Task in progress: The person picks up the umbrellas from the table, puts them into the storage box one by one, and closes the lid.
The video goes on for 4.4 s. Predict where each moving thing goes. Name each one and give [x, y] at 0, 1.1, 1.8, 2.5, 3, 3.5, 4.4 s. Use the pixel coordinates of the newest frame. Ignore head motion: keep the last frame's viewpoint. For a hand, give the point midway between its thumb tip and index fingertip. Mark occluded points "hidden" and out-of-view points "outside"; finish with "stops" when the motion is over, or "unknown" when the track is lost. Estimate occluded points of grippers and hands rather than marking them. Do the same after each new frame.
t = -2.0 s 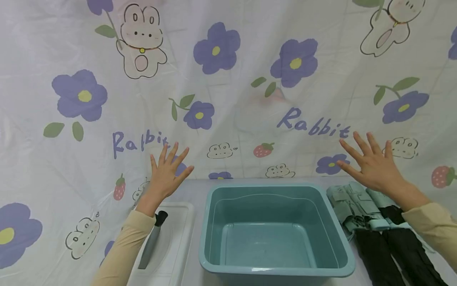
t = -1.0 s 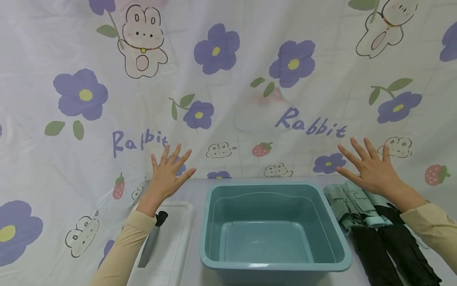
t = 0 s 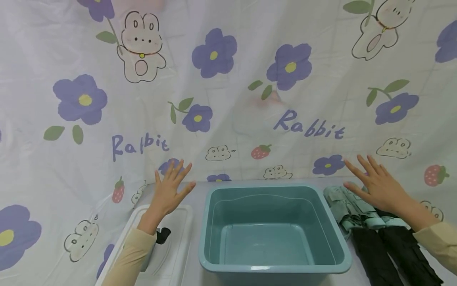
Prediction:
short black folded umbrella: [374, 257] [374, 257] [374, 257] [374, 257] [374, 257] [373, 251] [371, 241]
left hand: [199, 172] [209, 186] [215, 194] stops
right hand: [339, 171] [347, 202] [347, 218] [344, 231] [344, 233] unknown

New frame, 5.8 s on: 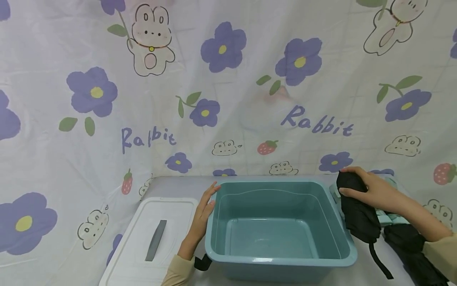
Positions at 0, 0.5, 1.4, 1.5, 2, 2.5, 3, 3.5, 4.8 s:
short black folded umbrella: [358, 208] [340, 203] [310, 205] [307, 204] [295, 206] [279, 211] [266, 214] [257, 224] [243, 238]
right hand: [335, 177] [319, 173] [291, 174] [289, 174] [278, 177] [264, 182] [254, 185] [245, 195] [233, 214]

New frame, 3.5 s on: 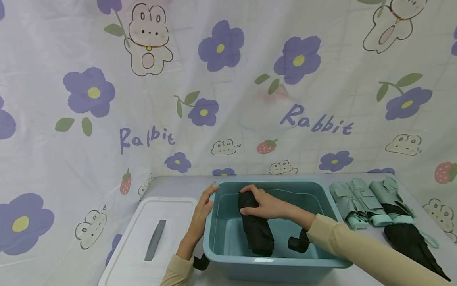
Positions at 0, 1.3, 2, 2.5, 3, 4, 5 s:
short black folded umbrella: [256, 224] [242, 238] [233, 237] stops
right hand: [244, 195] [232, 214] [229, 212] [229, 213] [231, 214] [239, 210] [250, 194]

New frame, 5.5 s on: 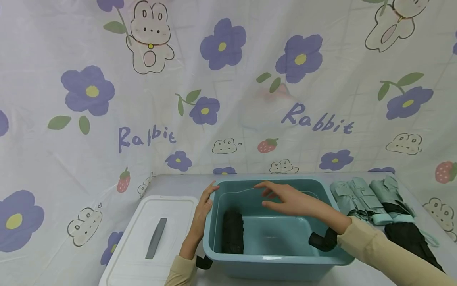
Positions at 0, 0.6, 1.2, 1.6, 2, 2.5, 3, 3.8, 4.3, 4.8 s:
right hand: [259, 191] [270, 189] [284, 184] [295, 182] [308, 182] [324, 183] [347, 189] [364, 203] [372, 213] [377, 219]

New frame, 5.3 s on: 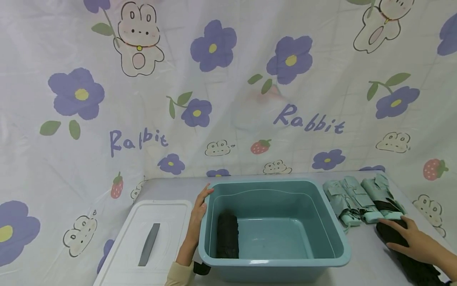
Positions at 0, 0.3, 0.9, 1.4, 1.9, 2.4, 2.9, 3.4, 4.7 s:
long black folded umbrella: [406, 253] [405, 251] [399, 246] [394, 239] [384, 233] [378, 226] [377, 217] [357, 208] [317, 203]
right hand: [367, 220] [367, 223] [367, 220] [359, 210] [347, 202] [342, 193] [342, 182] [334, 174] [294, 174]

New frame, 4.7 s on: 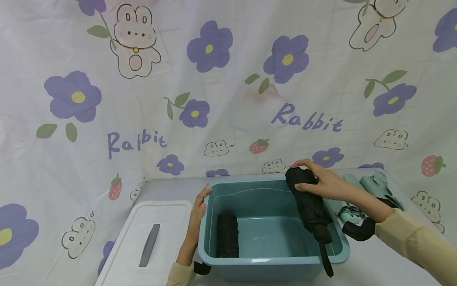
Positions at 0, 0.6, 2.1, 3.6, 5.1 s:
long black folded umbrella: [309, 201] [294, 205] [264, 218] [246, 233] [248, 235]
right hand: [292, 173] [277, 178] [252, 191] [239, 207] [243, 207]

